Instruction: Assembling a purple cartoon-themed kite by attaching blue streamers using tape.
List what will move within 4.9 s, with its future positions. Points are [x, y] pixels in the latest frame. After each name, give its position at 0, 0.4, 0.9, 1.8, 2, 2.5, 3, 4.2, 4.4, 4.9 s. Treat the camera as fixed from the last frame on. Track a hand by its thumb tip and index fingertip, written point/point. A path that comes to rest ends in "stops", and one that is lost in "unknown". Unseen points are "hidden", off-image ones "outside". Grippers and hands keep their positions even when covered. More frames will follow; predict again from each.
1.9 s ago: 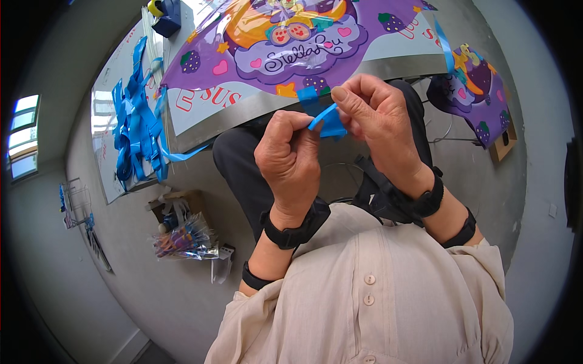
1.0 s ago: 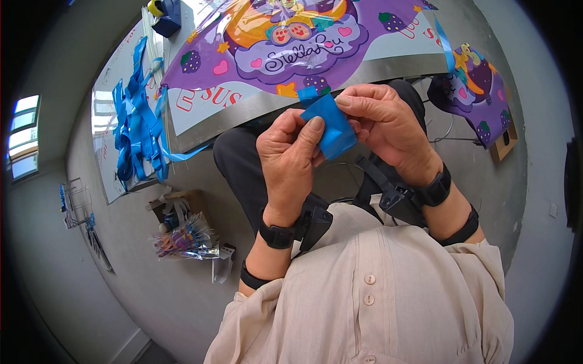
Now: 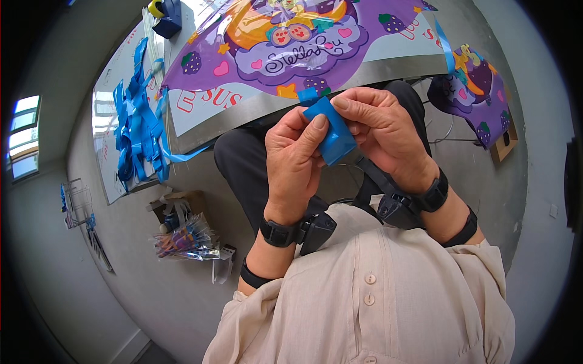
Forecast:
long blue streamer: [333, 132] [332, 133] [331, 136] [331, 137] [332, 138] [329, 119] [328, 123] [342, 191] [338, 197] [339, 187]
left hand: [320, 113]/[328, 114] [321, 117]/[328, 114] [321, 119]/[328, 116] [329, 125]/[329, 123] [335, 126]/[330, 130] [333, 119]/[325, 130] [320, 104]/[312, 113] [315, 174]/[300, 183] [314, 171]/[303, 178] [320, 160]/[313, 158]
right hand: [343, 98]/[335, 105] [341, 103]/[336, 109] [339, 109]/[333, 115] [341, 113]/[336, 120] [347, 118]/[340, 123] [332, 132]/[327, 131] [329, 110]/[329, 120] [338, 163]/[338, 175] [330, 164]/[321, 156] [348, 140]/[348, 142]

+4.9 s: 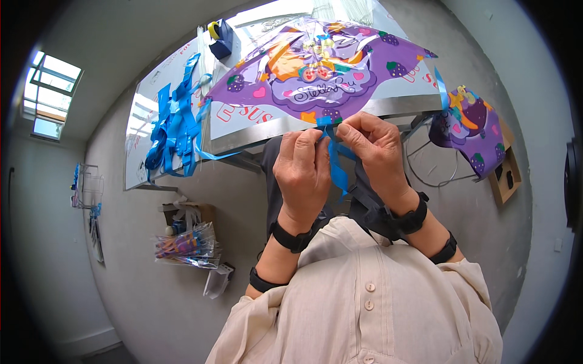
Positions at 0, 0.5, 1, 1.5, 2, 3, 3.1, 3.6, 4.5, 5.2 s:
long blue streamer: [335, 161] [333, 131] [326, 117] [326, 158] [320, 137] [295, 152] stops
left hand: [323, 141]/[318, 134] [338, 140]/[334, 128] [250, 119]/[252, 124] [154, 191]/[147, 189] [380, 155]/[380, 152] [339, 141]/[343, 124] [339, 141]/[344, 125] [341, 144]/[347, 126] [343, 143]/[347, 125] [334, 138]/[336, 111]
right hand: [342, 125]/[342, 129] [340, 118]/[339, 128] [396, 94]/[395, 97] [516, 99]/[507, 89] [377, 136]/[368, 130] [346, 135]/[345, 137] [346, 135]/[345, 138] [347, 135]/[345, 138] [351, 133]/[351, 136] [346, 124]/[349, 138]

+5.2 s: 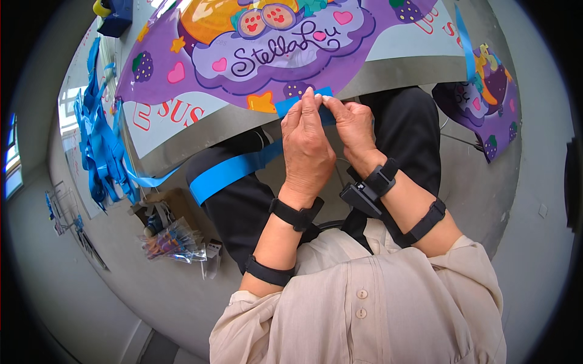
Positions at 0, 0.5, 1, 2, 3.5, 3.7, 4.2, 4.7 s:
long blue streamer: [252, 161] [256, 159] [241, 190] [234, 187] [224, 155] stops
left hand: [311, 128]/[311, 88] [183, 100]/[174, 79] [93, 39]/[94, 40] [112, 35]/[110, 38] [309, 91]/[310, 86] stops
right hand: [327, 95]/[331, 117] [322, 96]/[335, 122] [343, 107]/[354, 129] [339, 110]/[349, 132] [317, 94]/[327, 117] stops

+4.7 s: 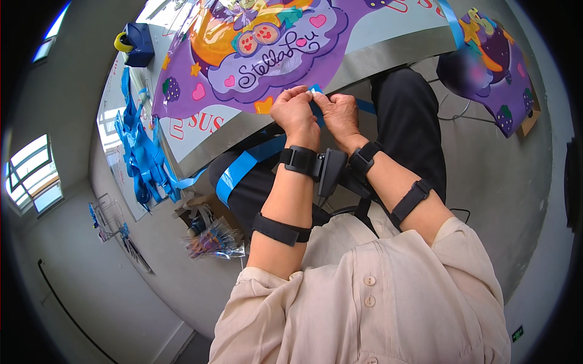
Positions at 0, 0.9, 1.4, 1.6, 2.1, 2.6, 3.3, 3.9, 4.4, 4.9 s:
purple cartoon kite: [256, 38] [256, 38] [256, 38] [256, 38] [256, 38] [256, 38] [256, 38] [256, 38] [256, 38] [262, 28]
long blue streamer: [251, 157] [250, 158] [250, 158] [249, 158] [252, 157] [241, 170] stops
left hand: [307, 91]/[305, 86] [309, 91]/[304, 89] [307, 92]/[299, 93] [308, 95]/[300, 96] [302, 118]/[311, 87] [278, 134]/[272, 94] [298, 135]/[295, 103] [251, 132]/[244, 112] [164, 92]/[157, 87] [166, 94]/[161, 93]
right hand: [313, 95]/[327, 114] [316, 93]/[323, 109] [315, 88]/[328, 112] [316, 87]/[329, 111] [315, 89]/[331, 111] [322, 84]/[337, 114] [326, 119]/[315, 95] [330, 116]/[315, 96] outside outside

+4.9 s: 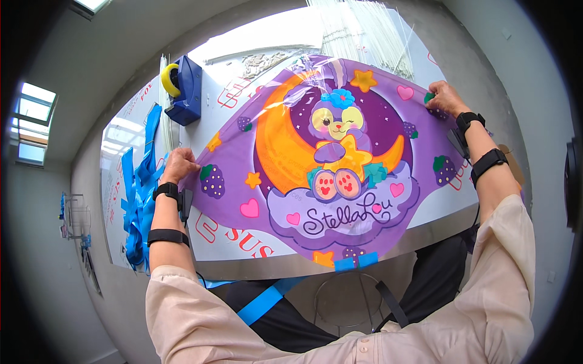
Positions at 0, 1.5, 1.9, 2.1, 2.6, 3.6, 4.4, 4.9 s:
purple cartoon kite: [335, 159] outside outside [429, 361] outside [413, 329] [410, 329] [406, 329]
long blue streamer: [271, 296] [361, 326] [317, 336] [320, 333] [317, 331] [308, 313] [307, 312] [311, 310]
left hand: [197, 167]/[192, 163] [436, 356]/[438, 353] [445, 343]/[446, 341] [453, 334]/[456, 330] [427, 355]/[439, 351] [385, 344]/[398, 323] [382, 340]/[395, 320] [407, 332]/[412, 316]
right hand: [430, 106]/[435, 99] [460, 324]/[457, 317] [466, 345]/[463, 339] [454, 353]/[456, 339] [462, 329]/[453, 331] [452, 289]/[444, 288] [447, 294]/[442, 291] [424, 310]/[414, 307]

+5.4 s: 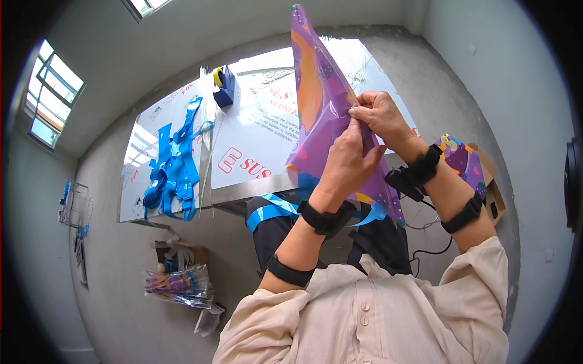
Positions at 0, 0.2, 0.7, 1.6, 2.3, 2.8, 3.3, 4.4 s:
purple cartoon kite: [330, 114] [353, 107] [414, 37] [395, 34] [372, 113] [357, 130] [367, 132] [375, 136]
long blue streamer: [271, 210] [306, 184] [293, 212] [320, 241] [324, 244] [363, 232] [368, 229] [373, 228]
left hand: [374, 144]/[355, 123] [301, 107]/[298, 99] [272, 43]/[265, 32] [302, 2]/outside [365, 55]/[374, 38] [275, 103]/[279, 99] [275, 113]/[298, 88] [281, 116]/[294, 93]
right hand: [352, 109]/[350, 111] [385, 96]/[378, 94] [478, 16]/[463, 1] [487, 8]/[479, 10] [403, 78]/[403, 72] [463, 124]/[457, 105] [451, 95]/[436, 90] [448, 114]/[444, 96]

